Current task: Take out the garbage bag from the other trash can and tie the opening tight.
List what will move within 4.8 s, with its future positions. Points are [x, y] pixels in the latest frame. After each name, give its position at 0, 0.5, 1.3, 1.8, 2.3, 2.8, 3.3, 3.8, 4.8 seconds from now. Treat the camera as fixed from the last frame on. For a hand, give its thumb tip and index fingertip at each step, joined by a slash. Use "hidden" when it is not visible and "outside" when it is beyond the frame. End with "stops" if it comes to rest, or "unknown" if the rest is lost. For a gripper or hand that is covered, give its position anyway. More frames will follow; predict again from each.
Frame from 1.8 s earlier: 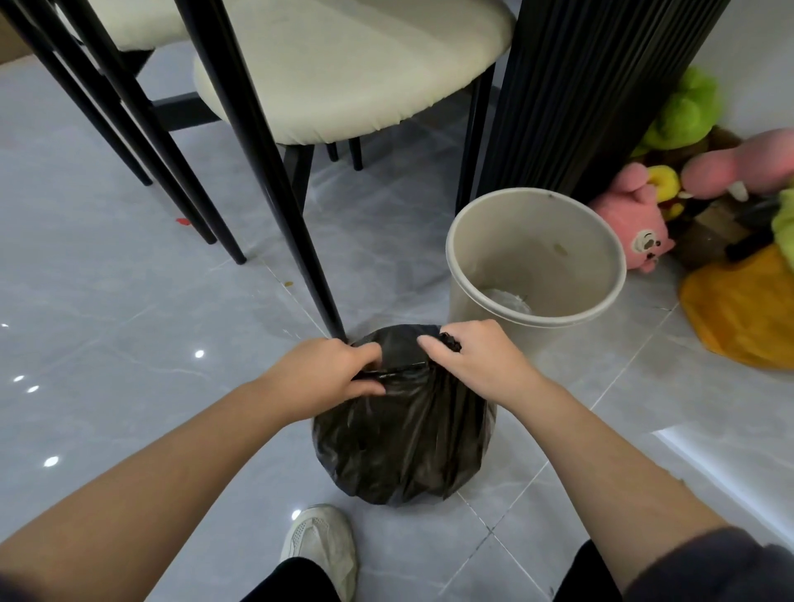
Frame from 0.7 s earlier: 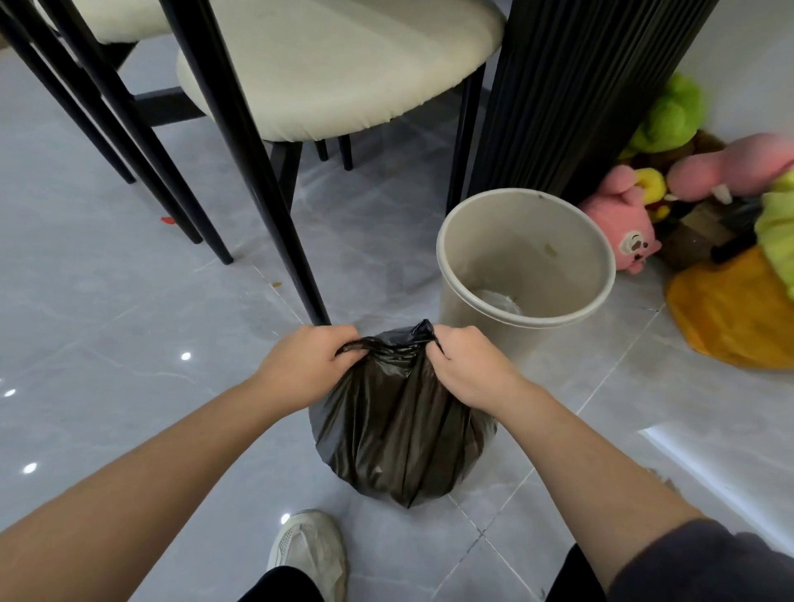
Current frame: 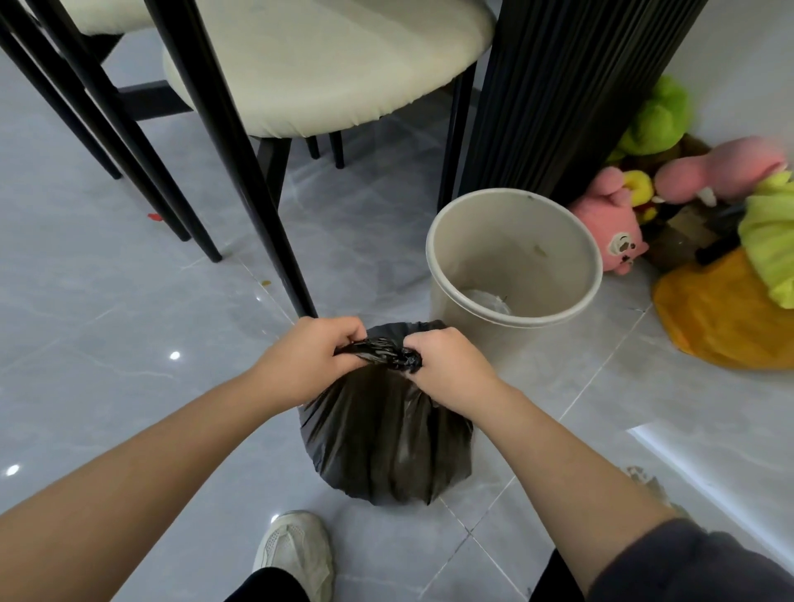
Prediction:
black garbage bag: [387, 422] [386, 421] [378, 426] [362, 429] [365, 434] [379, 413] [377, 418] [349, 408] [381, 409]
left hand: [370, 356]/[361, 354] [343, 348]/[338, 355] [358, 357]/[369, 353] [347, 373]/[340, 347] [339, 365]/[346, 367] [400, 426]/[370, 346] [353, 373]/[369, 359] [325, 347]/[331, 351] [379, 339]/[382, 337]
right hand: [390, 369]/[414, 368] [391, 362]/[376, 317] [372, 370]/[364, 343] [358, 357]/[349, 364] [345, 383]/[358, 387] [356, 349]/[356, 354] [367, 354]/[372, 302] [422, 362]/[425, 317] [429, 330]/[409, 328]

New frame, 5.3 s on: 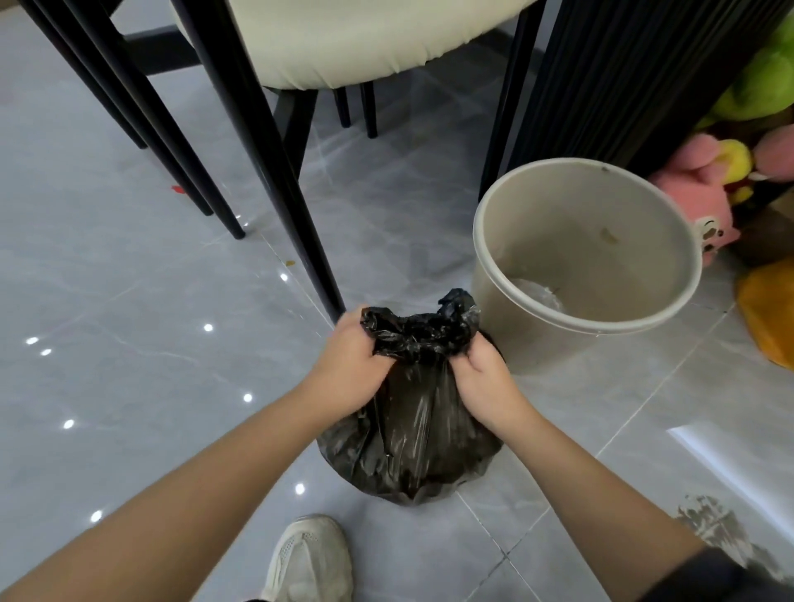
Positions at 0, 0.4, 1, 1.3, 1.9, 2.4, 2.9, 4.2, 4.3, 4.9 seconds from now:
black garbage bag: [412, 416] [395, 410] [353, 421] [356, 450] [382, 457] [359, 471] [403, 445] [406, 433] [405, 433] [397, 429]
left hand: [399, 340]/[405, 344] [393, 343]/[397, 338] [389, 347]/[399, 339] [363, 335]/[367, 329] [363, 373]/[358, 356] [352, 355]/[344, 352] [363, 364]/[357, 366] [337, 395]/[361, 378] [345, 378]/[354, 378] [371, 361]/[372, 393]
right hand: [443, 338]/[430, 323] [413, 321]/[393, 307] [368, 343]/[353, 330] [364, 356]/[349, 360] [371, 372]/[358, 379] [361, 390]/[377, 411] [358, 380]/[374, 401] [369, 368]/[380, 395] [369, 368]/[380, 396] [371, 376]/[376, 383]

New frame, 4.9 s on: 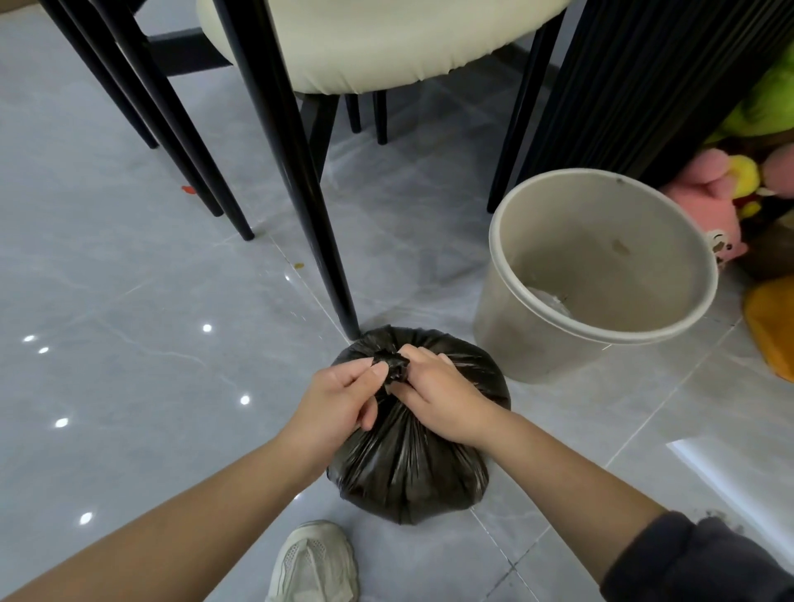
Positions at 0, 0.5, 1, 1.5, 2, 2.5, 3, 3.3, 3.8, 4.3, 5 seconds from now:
black garbage bag: [412, 434] [408, 432] [403, 424] [414, 409] [414, 423] [403, 464] [411, 469] [400, 473] [361, 435] [382, 426] [390, 437]
left hand: [388, 365]/[388, 397] [381, 379]/[393, 370] [371, 387]/[369, 412] [407, 421]/[391, 435] [380, 367]/[376, 386] [427, 372]/[445, 372] [411, 389]/[420, 397] [407, 373]/[419, 369] [361, 351]/[369, 351] [369, 369]/[368, 367] [384, 358]/[402, 366]
right hand: [386, 380]/[390, 388] [391, 385]/[388, 376] [392, 381]/[393, 383] [412, 377]/[394, 378] [434, 390]/[414, 398] [452, 421]/[447, 428] [413, 423]/[398, 431] [414, 408]/[397, 410] [383, 377]/[367, 369] [380, 381]/[373, 375] [401, 410]/[400, 416]

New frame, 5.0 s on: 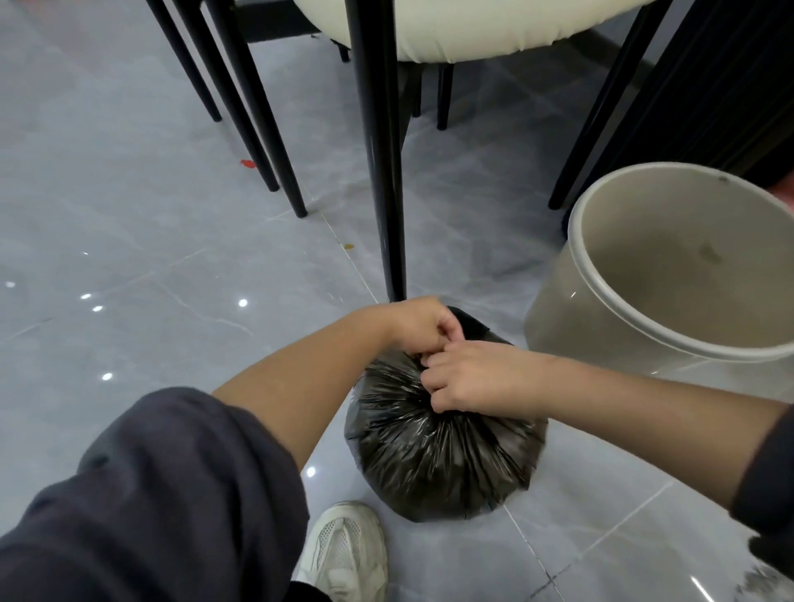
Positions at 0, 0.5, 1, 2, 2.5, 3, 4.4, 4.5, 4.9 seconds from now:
black garbage bag: [442, 428] [449, 447] [461, 427] [460, 412] [470, 447] [462, 414] [442, 400] [443, 401] [456, 416]
left hand: [441, 346]/[459, 357] [456, 376]/[469, 386] [437, 438]/[427, 365] [481, 397]/[444, 335] [412, 342]/[468, 337] [413, 340]/[443, 334] [456, 422]/[438, 437] [427, 456]/[421, 451] [421, 351]/[415, 371]
right hand: [456, 402]/[456, 407] [459, 416]/[441, 429] [443, 386]/[436, 388] [468, 355]/[454, 336] [443, 358]/[459, 396] [433, 368]/[433, 394] [457, 378]/[442, 378] [456, 381]/[439, 377] [487, 393]/[465, 401]

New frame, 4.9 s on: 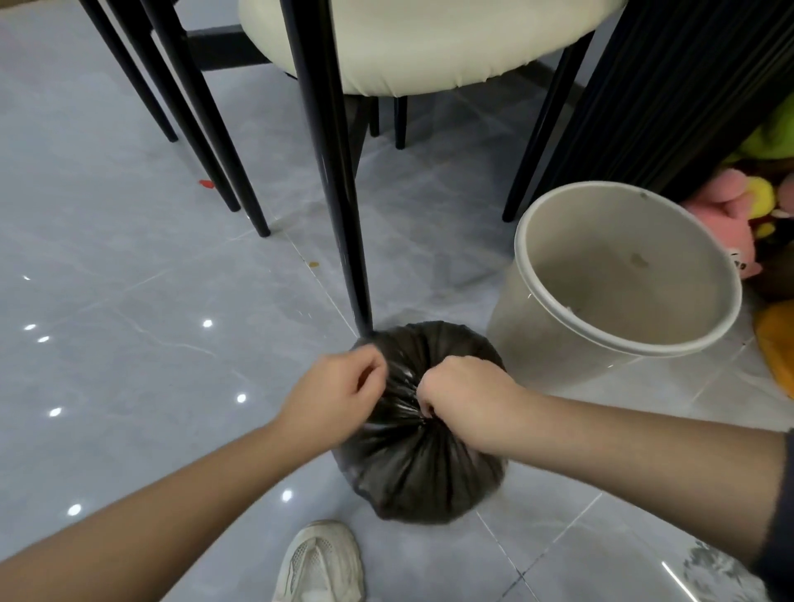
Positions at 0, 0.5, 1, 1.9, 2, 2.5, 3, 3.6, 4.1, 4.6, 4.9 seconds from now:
black garbage bag: [419, 426] [443, 477] [442, 468] [426, 416] [426, 412] [434, 398] [432, 399] [428, 399] stops
left hand: [383, 366]/[378, 386] [467, 391]/[476, 399] [444, 390]/[440, 390] [406, 360]/[406, 360] [406, 377]/[398, 369] [436, 372]/[442, 370] [424, 360]/[427, 364] [421, 367]/[431, 357] [426, 369]/[429, 366] [423, 365]/[425, 357] [423, 357]/[426, 361]
right hand: [447, 401]/[427, 411] [483, 428]/[488, 439] [445, 415]/[432, 412] [437, 382]/[426, 373] [439, 378]/[431, 368] [446, 371]/[442, 359] [434, 366]/[440, 360] [433, 371]/[445, 358] [436, 374]/[428, 372] [433, 365]/[424, 360] [423, 383]/[417, 356]

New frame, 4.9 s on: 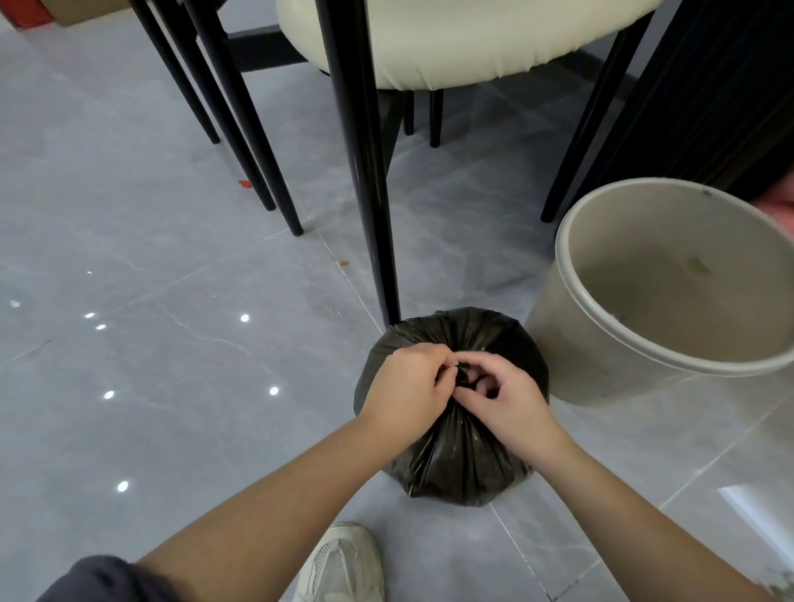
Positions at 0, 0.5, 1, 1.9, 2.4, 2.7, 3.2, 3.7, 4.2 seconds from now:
black garbage bag: [453, 410] [444, 409] [226, 344] hidden outside outside outside outside outside
left hand: [453, 363]/[456, 367] [442, 382]/[444, 369] [209, 273]/[206, 252] unknown
right hand: [452, 391]/[447, 361] [440, 380]/[436, 384] [210, 278]/[212, 290] unknown

